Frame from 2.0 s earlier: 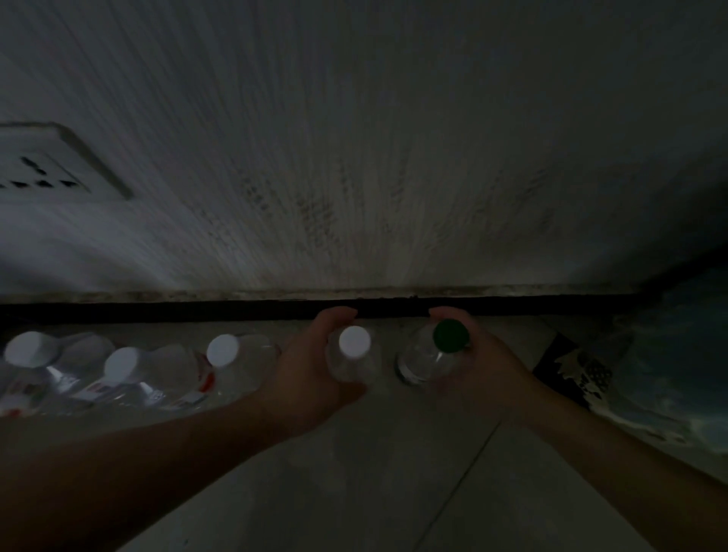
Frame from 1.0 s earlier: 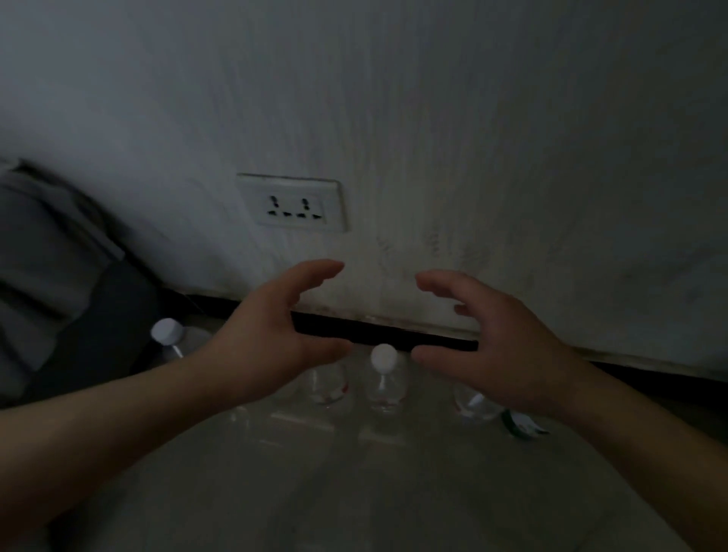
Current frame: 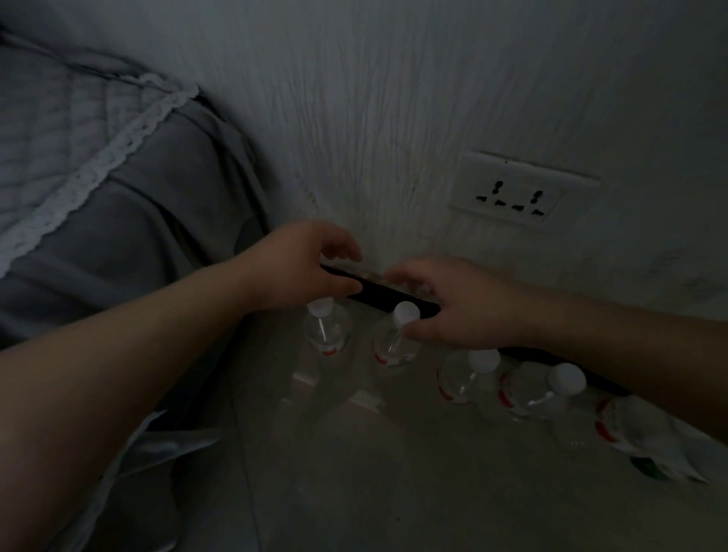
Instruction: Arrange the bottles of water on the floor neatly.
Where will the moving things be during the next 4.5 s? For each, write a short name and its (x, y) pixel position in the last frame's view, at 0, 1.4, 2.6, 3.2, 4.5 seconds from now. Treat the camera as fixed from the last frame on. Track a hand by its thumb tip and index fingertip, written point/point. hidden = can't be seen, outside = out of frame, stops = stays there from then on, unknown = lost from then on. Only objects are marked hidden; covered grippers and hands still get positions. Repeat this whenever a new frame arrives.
clear bottle with white cap and red label: (326, 330) (332, 326) (337, 322) (338, 319) (348, 326)
clear bottle with white cap and red label: (397, 338) (395, 335) (406, 324) stops
left hand: (359, 286)/(359, 258) (337, 312)/(340, 293) (370, 297)/(336, 278) (352, 294)/(331, 289) (373, 313)/(348, 283)
right hand: (396, 323)/(379, 274) (388, 323)/(393, 306) (399, 326)/(390, 290) (406, 311)/(393, 290) (390, 331)/(387, 294)

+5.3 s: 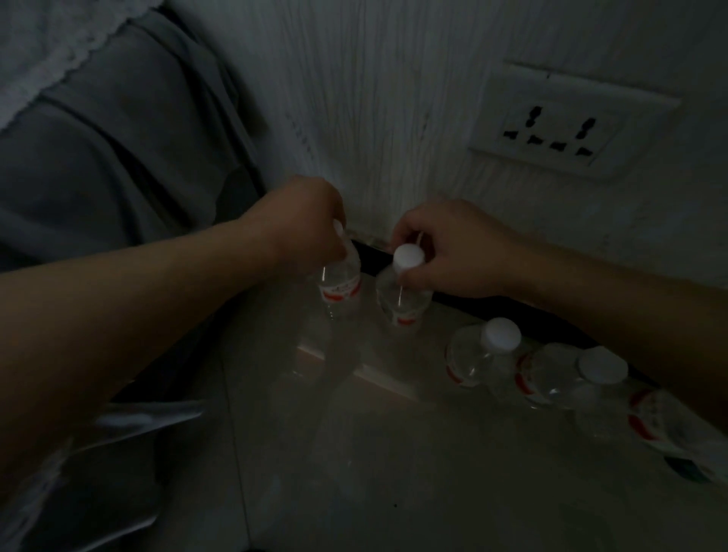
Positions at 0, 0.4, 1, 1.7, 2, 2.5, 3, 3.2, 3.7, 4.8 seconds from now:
clear bottle with white cap and red label: (339, 274) (331, 252) (336, 245) (336, 245) (336, 244) (334, 242) (335, 243) (335, 244) (346, 236) (346, 236)
clear bottle with white cap and red label: (405, 289) (395, 270) (378, 252) (374, 255) (374, 257) (373, 256) (374, 255) (375, 254) (400, 239) (400, 239)
left hand: (342, 246)/(337, 228) (323, 226)/(342, 212) (340, 218)/(354, 204) (349, 220)/(355, 205) (352, 218)/(354, 197) (347, 221)/(351, 202) (356, 224)/(354, 201) (353, 222)/(354, 195) (353, 227)/(357, 174) (538, 349)/(542, 286)
right hand: (398, 274)/(393, 249) (382, 249)/(394, 227) (374, 223)/(387, 212) (371, 226)/(385, 219) (377, 229)/(376, 214) (380, 232)/(376, 219) (381, 239)/(379, 211) (379, 240)/(378, 202) (387, 236)/(392, 183) (563, 340)/(553, 272)

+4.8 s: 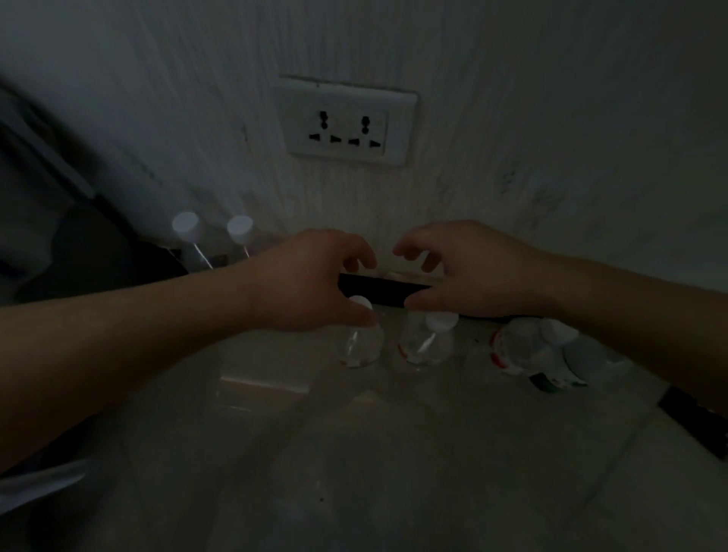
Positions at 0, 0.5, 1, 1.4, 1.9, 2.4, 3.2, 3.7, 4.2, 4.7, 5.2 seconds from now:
clear bottle with white cap and red label: (359, 337) (360, 339) (342, 332) (318, 324) (314, 320) (317, 321) (308, 310) (307, 318) (309, 320) (309, 327) (311, 311)
clear bottle with white cap and red label: (428, 337) (426, 336) (418, 325) (386, 314) (371, 309) (369, 312) (370, 305) (370, 311) (372, 309) (372, 315) (367, 299)
left hand: (379, 314)/(379, 260) (375, 318)/(366, 302) (343, 316)/(356, 305) (308, 302)/(332, 304) (302, 301)/(334, 290) (344, 288)/(308, 278) (307, 295)/(315, 270) (303, 306)/(323, 280) (345, 309)/(317, 283) (330, 293)/(301, 282) (305, 297)/(317, 275)
right hand: (402, 302)/(389, 247) (430, 337)/(406, 303) (420, 318)/(410, 295) (376, 299)/(383, 285) (353, 293)/(368, 277) (382, 311)/(341, 291) (366, 292)/(354, 273) (359, 292)/(364, 275) (364, 313)/(351, 269) (388, 295)/(353, 284) (360, 279)/(355, 260)

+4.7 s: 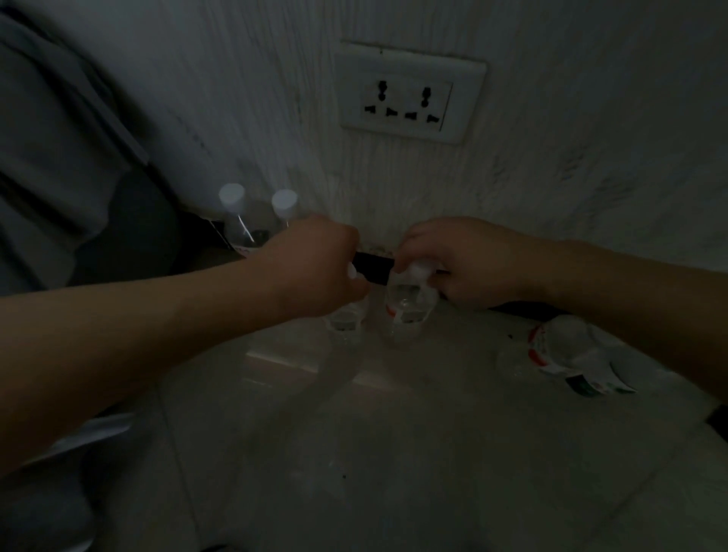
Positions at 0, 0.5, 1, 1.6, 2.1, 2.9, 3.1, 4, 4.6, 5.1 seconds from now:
clear bottle with white cap and red label: (347, 307) (349, 291) (344, 268) (336, 257) (333, 256) (333, 255) (332, 256) (338, 222) stops
clear bottle with white cap and red label: (409, 300) (407, 283) (396, 269) (381, 261) (376, 261) (376, 262) (375, 262) (395, 230) stops
left hand: (371, 274)/(342, 261) (346, 276)/(359, 255) (344, 244)/(366, 227) (338, 235)/(357, 217) (339, 230)/(354, 214) (341, 232)/(356, 201) (340, 232)/(354, 197) (396, 276)/(405, 195) (589, 329)/(605, 251) (623, 354)/(639, 318)
right hand: (429, 281)/(394, 268) (403, 263)/(398, 243) (383, 242)/(395, 228) (373, 229)/(386, 224) (370, 226)/(384, 225) (374, 236)/(378, 221) (374, 236)/(381, 223) (444, 266)/(451, 203) (636, 316)/(638, 260) (689, 360)/(688, 318)

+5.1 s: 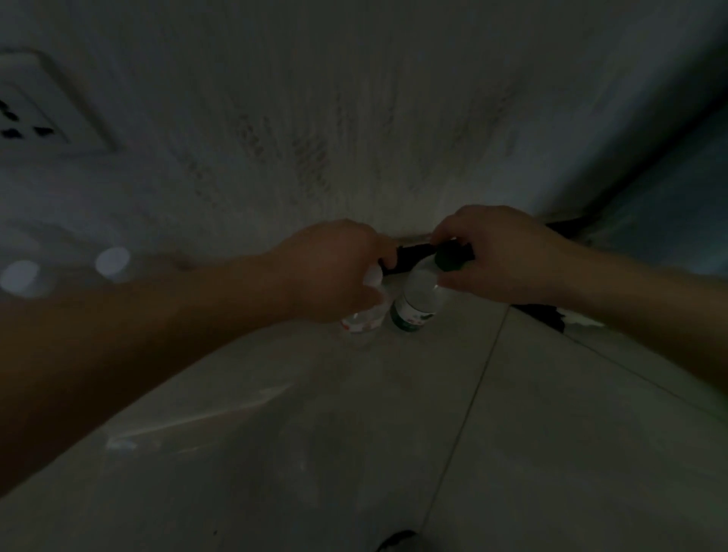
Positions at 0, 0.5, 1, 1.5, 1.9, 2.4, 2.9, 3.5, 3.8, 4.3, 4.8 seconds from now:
clear bottle with white cap and red label: (366, 305) (353, 301) (279, 311) (254, 323) (258, 324) (253, 325) (250, 326) (258, 319) (261, 320) (258, 314) (250, 296)
clear bottle with green cap and green label: (424, 293) (421, 290) (357, 285) (322, 297) (324, 296) (326, 296) (323, 296) (321, 298) (321, 297) (320, 296) (309, 286)
left hand: (384, 294)/(394, 255) (360, 289)/(369, 261) (256, 294)/(285, 281) (225, 313)/(244, 311) (225, 318)/(249, 301) (258, 281)/(215, 279) (247, 286)/(218, 279) (228, 288)/(256, 273) (262, 302)/(250, 272) (256, 281)/(234, 274) (221, 277)/(235, 243)
right hand: (433, 276)/(428, 239) (418, 270)/(413, 242) (333, 270)/(328, 239) (288, 287)/(280, 253) (294, 288)/(282, 252) (303, 293)/(289, 249) (300, 290)/(287, 251) (297, 291)/(285, 253) (296, 290)/(286, 252) (293, 289)/(283, 250) (270, 272)/(263, 238)

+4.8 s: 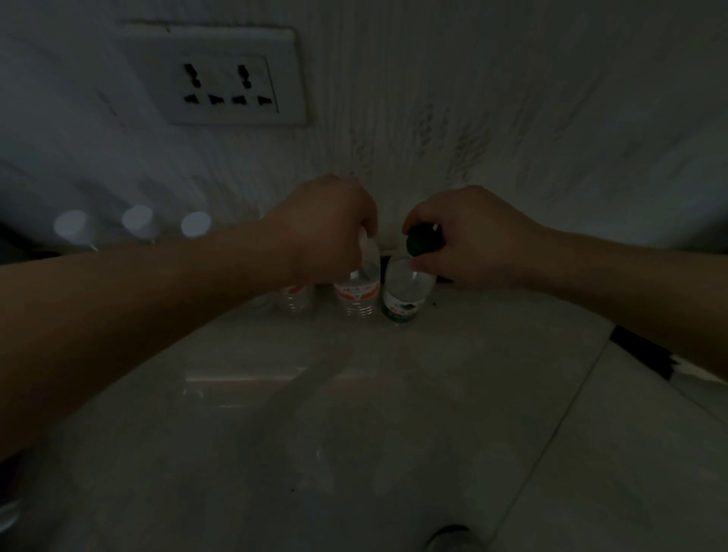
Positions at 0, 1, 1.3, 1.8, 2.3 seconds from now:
clear bottle with white cap and red label: (358, 278) (335, 270) stops
clear bottle with green cap and green label: (408, 279) (382, 265) stops
left hand: (358, 256)/(372, 226) (341, 232)/(356, 217) (339, 228)/(352, 219) (338, 229)/(350, 220) (342, 245)/(347, 219)
right hand: (406, 260)/(400, 226) (382, 245)/(379, 210) (380, 245)/(378, 216) stops

